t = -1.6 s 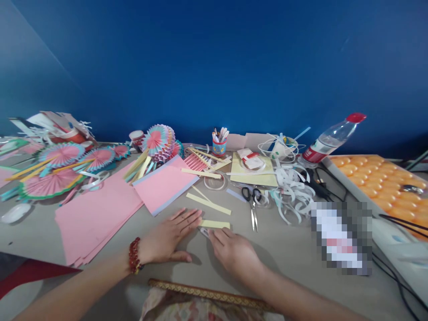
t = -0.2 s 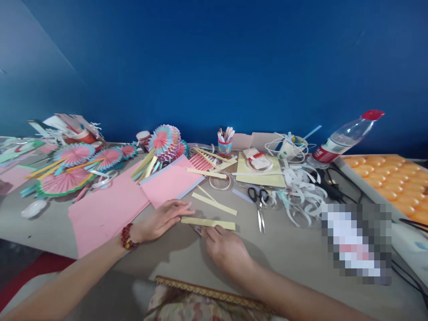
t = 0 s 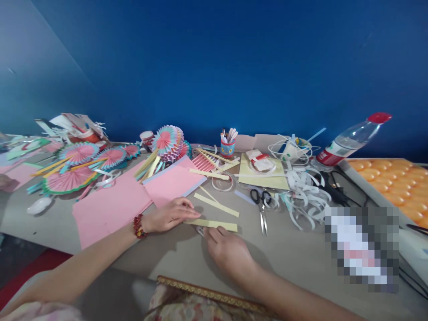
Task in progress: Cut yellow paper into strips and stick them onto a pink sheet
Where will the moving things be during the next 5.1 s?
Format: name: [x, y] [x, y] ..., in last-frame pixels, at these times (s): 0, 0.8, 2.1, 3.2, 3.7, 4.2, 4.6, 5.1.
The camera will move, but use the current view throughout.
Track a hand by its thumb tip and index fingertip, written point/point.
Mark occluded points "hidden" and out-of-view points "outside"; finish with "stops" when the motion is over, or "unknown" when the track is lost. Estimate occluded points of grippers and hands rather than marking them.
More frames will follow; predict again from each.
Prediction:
utility knife: [201, 232] [199, 232] [236, 251] [234, 255] [238, 264] [258, 247] [259, 247] [272, 243]
folded yellow paper: [210, 224] [210, 225] [214, 222] [214, 228] [211, 235] [200, 234] [199, 248] [233, 210]
yellow paper strip: hidden hidden hidden hidden [215, 225] [208, 238] [207, 238] [225, 213]
left hand: [186, 219]/[202, 215] [186, 220]/[201, 223] [204, 223]/[200, 219] [203, 227]/[203, 229] [201, 235]/[203, 234] [196, 227]/[201, 227] [199, 242]/[205, 248] [226, 213]/[231, 217]
right hand: [213, 240]/[205, 232] [210, 241]/[204, 238] [251, 263]/[236, 251] [251, 269]/[237, 255] [259, 276]/[242, 261] [268, 258]/[254, 242] [267, 254]/[254, 240] [275, 249]/[266, 235]

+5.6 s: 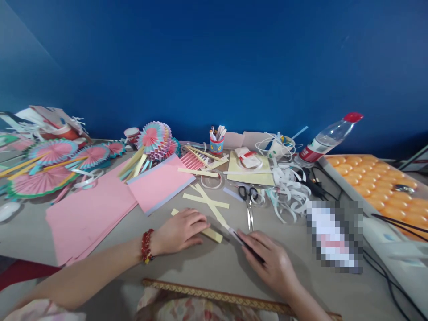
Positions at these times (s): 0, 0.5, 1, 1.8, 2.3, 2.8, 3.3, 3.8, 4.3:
utility knife: [242, 243] [240, 249] [238, 249] [233, 248] [231, 247] [231, 248] [226, 246] [222, 244] [217, 244]
folded yellow paper: [202, 228] [202, 229] [203, 230] [194, 225] [194, 225] [193, 225] [193, 225] [200, 227] [199, 228]
left hand: [205, 238]/[209, 229] [205, 233]/[208, 230] [204, 233]/[208, 228] [200, 269]/[216, 233] [199, 269]/[216, 233] [199, 269]/[216, 233] [198, 270]/[216, 233] [192, 267]/[211, 226] unknown
right hand: [250, 247]/[237, 233] [251, 255]/[238, 243] [250, 255]/[236, 245] [247, 254]/[235, 246] [244, 254]/[232, 246] [244, 256]/[232, 247] [239, 258]/[227, 247] [235, 255]/[224, 245] [229, 257]/[218, 242]

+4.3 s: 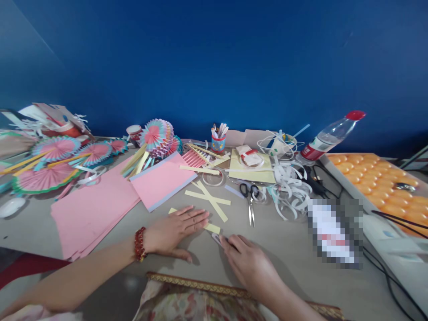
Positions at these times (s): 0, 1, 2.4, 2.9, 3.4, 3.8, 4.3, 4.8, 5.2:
utility knife: [219, 240] [210, 235] [200, 236] [190, 234] [190, 234] [189, 234] [184, 235] stops
folded yellow paper: [201, 224] [200, 226] [193, 226] stops
right hand: [230, 252]/[219, 238] [225, 245]/[214, 234] [215, 245]/[203, 234] [203, 245]/[193, 233] [203, 243]/[193, 233] [203, 244]/[192, 233] [196, 244]/[188, 235] stops

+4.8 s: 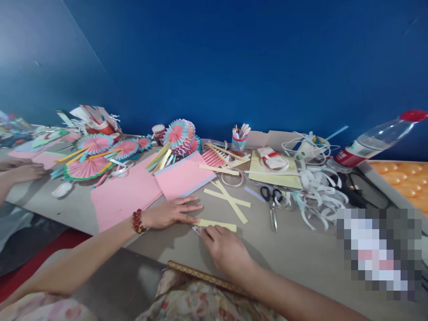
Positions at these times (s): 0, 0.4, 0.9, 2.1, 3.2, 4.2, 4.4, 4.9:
utility knife: [199, 231] [198, 231] [197, 231] [268, 242] [271, 233] [276, 232] [276, 231] [270, 233]
folded yellow paper: [211, 224] [210, 224] [211, 223] [225, 220] [223, 221] [218, 235] [218, 233] [225, 219]
yellow paper strip: hidden hidden hidden hidden [235, 225] [211, 180] stops
left hand: [185, 219]/[201, 222] [186, 219]/[201, 222] [185, 219]/[201, 222] [220, 225]/[214, 218] [222, 214]/[217, 217] [217, 215]/[229, 224] [225, 219]/[224, 210] [225, 219]/[227, 220]
right hand: [210, 242]/[203, 232] [211, 241]/[203, 232] [209, 241]/[203, 233] [271, 246]/[257, 230] [273, 238]/[263, 224] [277, 236]/[269, 223] [275, 236]/[268, 223] [274, 239]/[262, 225]

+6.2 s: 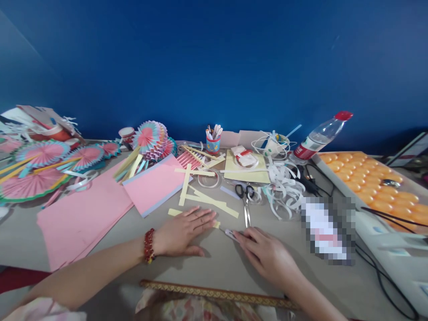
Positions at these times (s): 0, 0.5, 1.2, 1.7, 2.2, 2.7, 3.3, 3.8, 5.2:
utility knife: [233, 235] [229, 235] [220, 235] [218, 234] [209, 230] [208, 230] [197, 228] [198, 227] [193, 230]
left hand: [206, 255]/[219, 223] [205, 259]/[219, 223] [203, 257]/[218, 220] [191, 253]/[206, 220] [191, 255]/[206, 220] [183, 248]/[197, 216] [183, 250]/[197, 215] [177, 251]/[188, 215] [171, 220]/[186, 219]
right hand: [246, 243]/[233, 235] [243, 244]/[229, 235] [233, 243]/[222, 235] [231, 244]/[220, 234] [220, 242]/[211, 230] [219, 242]/[209, 229] [208, 240]/[200, 227] [211, 238]/[201, 227] [207, 239]/[196, 228]

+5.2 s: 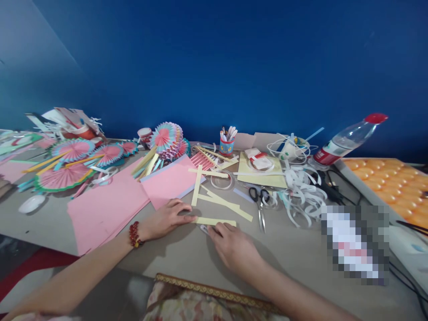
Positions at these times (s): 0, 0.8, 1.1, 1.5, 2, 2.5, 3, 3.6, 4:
utility knife: [206, 230] [197, 229] [197, 228] [197, 229] [195, 228] [192, 256] [223, 259] [244, 261] [251, 262]
yellow paper strip: hidden hidden hidden hidden hidden hidden [216, 217] [222, 211] [224, 213]
left hand: [184, 218]/[199, 219] [183, 216]/[198, 216] [186, 213]/[198, 217] [185, 217]/[196, 219] [183, 216]/[197, 220] [191, 223]/[198, 213] [200, 222]/[203, 214] [208, 216]/[211, 216] [212, 227]/[205, 214]
right hand: [220, 241]/[209, 228] [210, 240]/[202, 232] [210, 239]/[202, 231] [210, 239]/[201, 228] [210, 240]/[200, 232] [209, 266]/[198, 257] [242, 268]/[227, 261] [262, 271]/[244, 260] [266, 269]/[247, 257]

